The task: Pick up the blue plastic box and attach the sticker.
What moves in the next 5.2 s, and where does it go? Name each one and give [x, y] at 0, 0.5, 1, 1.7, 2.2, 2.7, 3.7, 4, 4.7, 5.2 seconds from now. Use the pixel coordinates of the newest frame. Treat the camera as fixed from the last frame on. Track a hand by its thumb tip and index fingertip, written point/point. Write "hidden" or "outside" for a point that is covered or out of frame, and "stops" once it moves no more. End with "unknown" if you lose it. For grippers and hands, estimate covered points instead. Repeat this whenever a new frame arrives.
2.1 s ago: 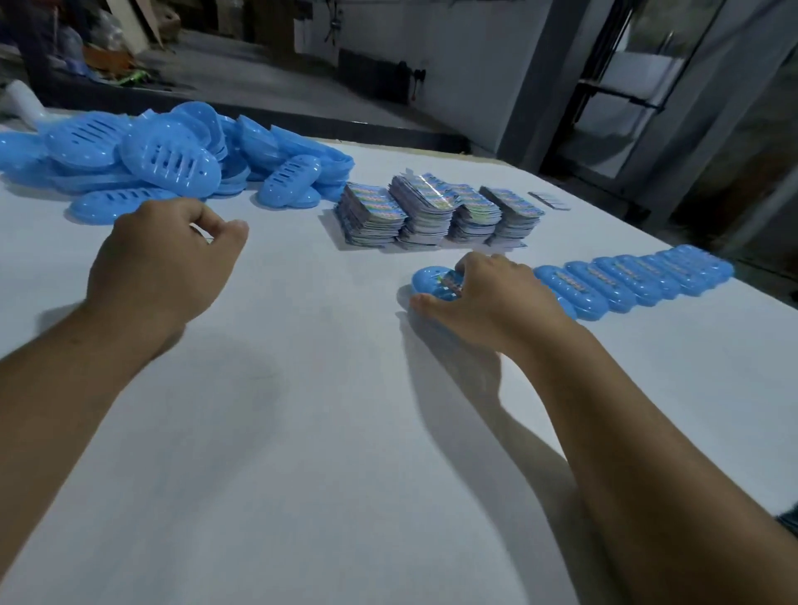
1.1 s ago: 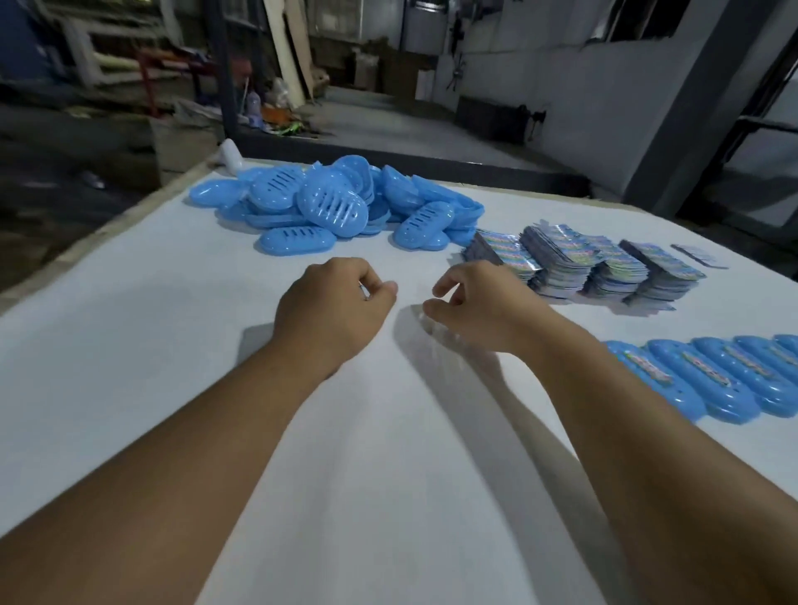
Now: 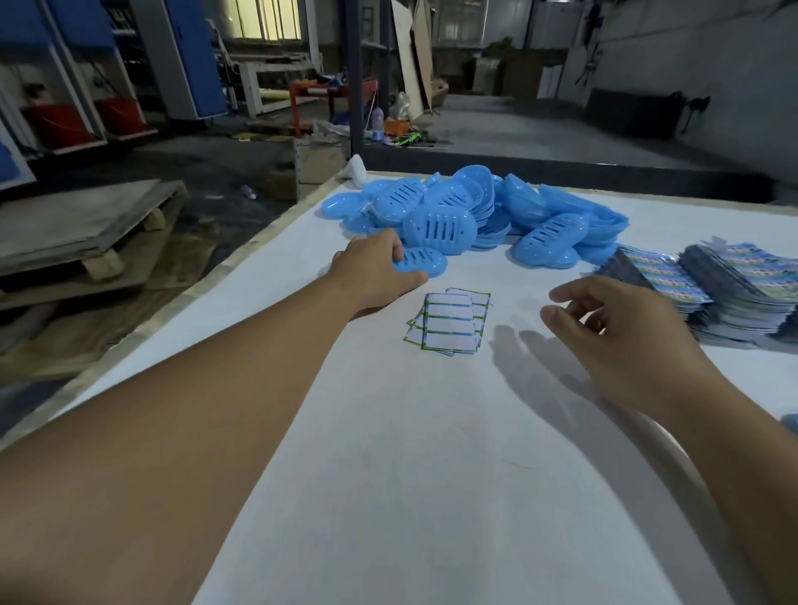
blue plastic soap box: [438, 230] [507, 281] [561, 366] [550, 360] stops
colorful sticker sheet: [665, 273] [665, 273] [664, 268] [561, 299] [567, 325] [575, 328] [536, 339] [483, 337] [459, 374] [459, 374]
small colorful sticker: hidden hidden hidden hidden [557, 281] [562, 283] [569, 293] [566, 296] [557, 306] [554, 308]
small colorful sticker: hidden hidden hidden hidden [561, 310] [566, 310] [531, 321] [486, 321] hidden hidden
left hand: [425, 275]/[394, 264] [532, 297]/[497, 262] [581, 387]/[575, 334] [518, 252]/[508, 307] [549, 294]/[539, 316] [525, 282]/[535, 308] [498, 285]/[506, 306] [453, 287]/[442, 306] [526, 299]/[514, 316] [553, 296]/[553, 310]
right hand: [545, 309]/[546, 300] [624, 291]/[607, 291] [688, 303]/[659, 306] [556, 307]/[571, 312] [575, 281]/[614, 288] [581, 279]/[619, 291] [580, 280]/[579, 307] [580, 289]/[577, 307] [559, 294]/[567, 310] [557, 293]/[556, 305]

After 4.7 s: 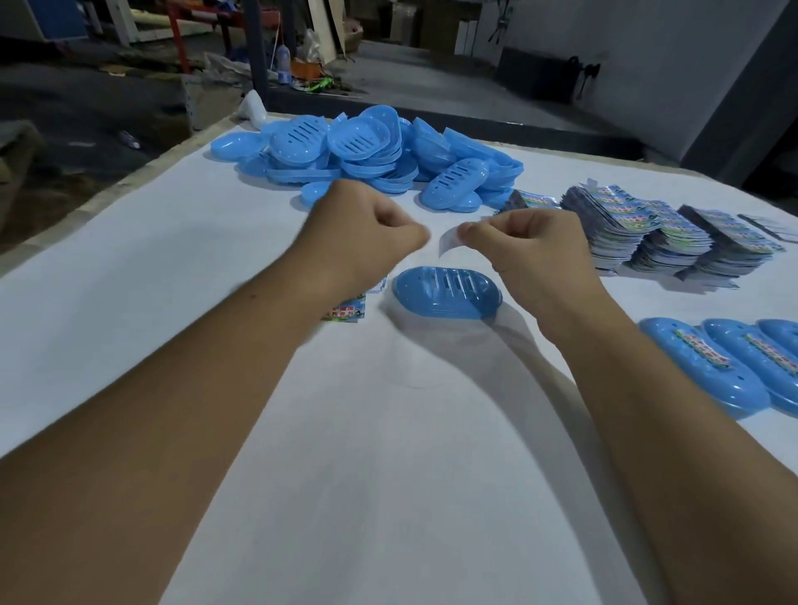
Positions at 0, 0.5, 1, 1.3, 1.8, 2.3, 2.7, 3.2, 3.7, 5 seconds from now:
blue plastic soap box: [446, 293] [446, 293] [446, 293] [446, 293] [446, 293] [452, 296] [455, 297] [456, 298] [456, 300] [649, 356]
small colorful sticker: [451, 238] [448, 242] [452, 240] [449, 236] [453, 262] [454, 279] [456, 279] [455, 280] [453, 281] hidden
left hand: [423, 233]/[413, 251] [448, 229]/[448, 242] [446, 210]/[429, 228] [435, 215]/[423, 233] [446, 246]/[421, 267] [437, 265]/[416, 284] [437, 266]/[417, 285] [439, 267]/[415, 286] [442, 267]/[414, 274] [414, 225]/[392, 241]
right hand: [453, 226]/[460, 242] [450, 225]/[450, 237] [464, 213]/[464, 242] [456, 228]/[461, 250] [459, 241]/[483, 271] [460, 268]/[489, 288] [461, 268]/[485, 286] [460, 270]/[483, 288] [451, 271]/[483, 289] [577, 332]/[628, 326]

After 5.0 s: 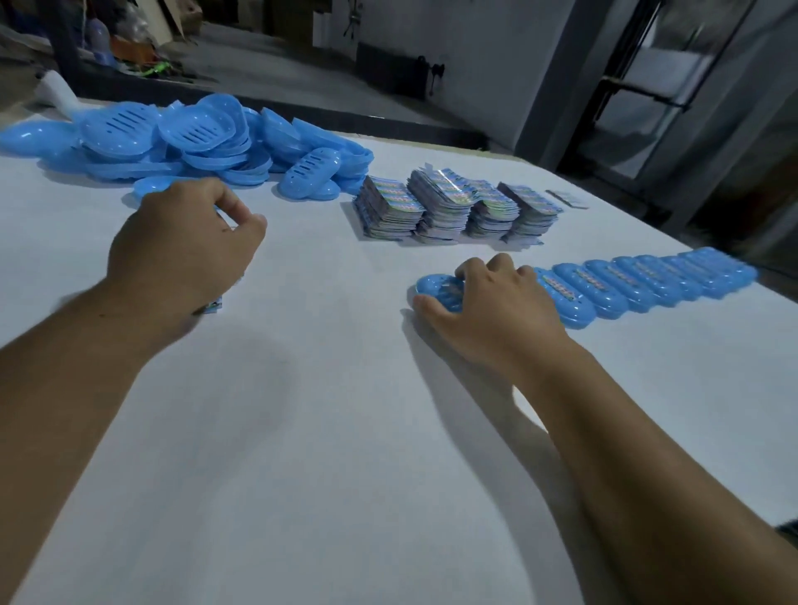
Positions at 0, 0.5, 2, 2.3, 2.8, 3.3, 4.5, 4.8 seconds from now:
blue plastic soap box: [455, 294] [513, 285] [477, 277] stops
blue plastic soap box: [168, 187] [168, 187] [185, 193] [181, 164] [268, 228] [302, 265] [296, 272] [296, 272]
colorful sticker sheet: [212, 304] [212, 304] [212, 304] [212, 304] [212, 304] [191, 290] [280, 223] [283, 227]
small colorful sticker: hidden hidden [194, 280] [194, 280] hidden hidden [290, 217] [292, 221]
left hand: [261, 212]/[241, 228] [264, 214]/[243, 229] [165, 200]/[162, 193] [159, 153]/[161, 167] [227, 186]/[242, 218] [229, 254]/[157, 231] [252, 210]/[244, 186] [257, 215]/[248, 192]
right hand: [421, 291]/[462, 282] [473, 286]/[508, 260] [303, 236]/[311, 243] [308, 222]/[309, 218] [271, 274]/[264, 187] [306, 287]/[312, 256] [304, 209]/[309, 235] [304, 210]/[310, 234]

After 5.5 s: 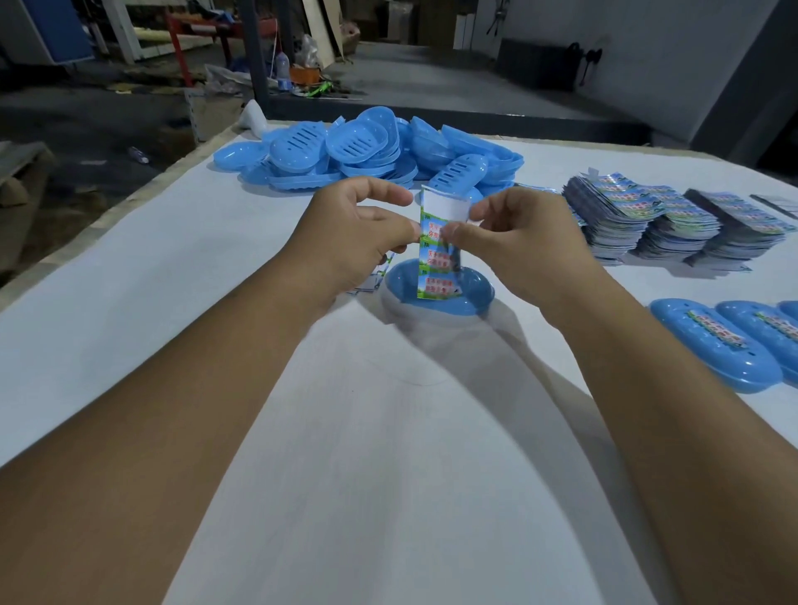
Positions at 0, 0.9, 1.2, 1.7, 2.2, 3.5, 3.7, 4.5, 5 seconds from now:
colorful sticker sheet: [440, 244] [439, 248] [440, 249] [427, 248] [346, 284] [356, 294] [356, 294] hidden hidden
small colorful sticker: [436, 231] [438, 235] [439, 236] [453, 229] [454, 225] [433, 234] [434, 228] [442, 264] [443, 269]
left hand: [420, 227]/[410, 203] [432, 229]/[421, 205] [436, 230]/[423, 207] [394, 234]/[395, 226] [330, 248]/[322, 249] [424, 220]/[405, 242] [417, 215]/[404, 240] [431, 251]/[413, 269] [432, 252]/[411, 267]
right hand: [441, 221]/[474, 222] [442, 227]/[438, 253] [453, 227]/[451, 256] [471, 222]/[458, 238] [478, 223]/[468, 234] [451, 225]/[444, 245] [450, 224]/[460, 252] [454, 260]/[474, 273] [458, 265]/[485, 281]

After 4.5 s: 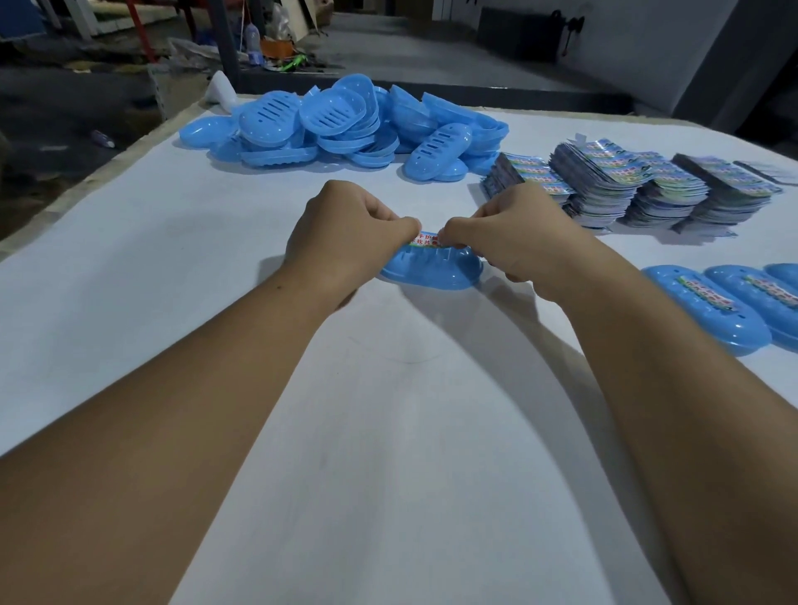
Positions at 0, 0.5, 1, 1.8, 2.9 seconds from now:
blue plastic soap box: [430, 263] [430, 263] [430, 263] [420, 258] [666, 297]
small colorful sticker: [428, 240] [428, 245] [428, 247] [427, 247] [668, 290]
left hand: [415, 224]/[397, 244] [417, 226]/[395, 242] [417, 231]/[394, 243] [374, 174]/[354, 220] [404, 186]/[374, 229]
right hand: [440, 233]/[461, 245] [444, 238]/[473, 255] [438, 234]/[469, 253] [399, 273]/[410, 213] [617, 291]/[665, 268]

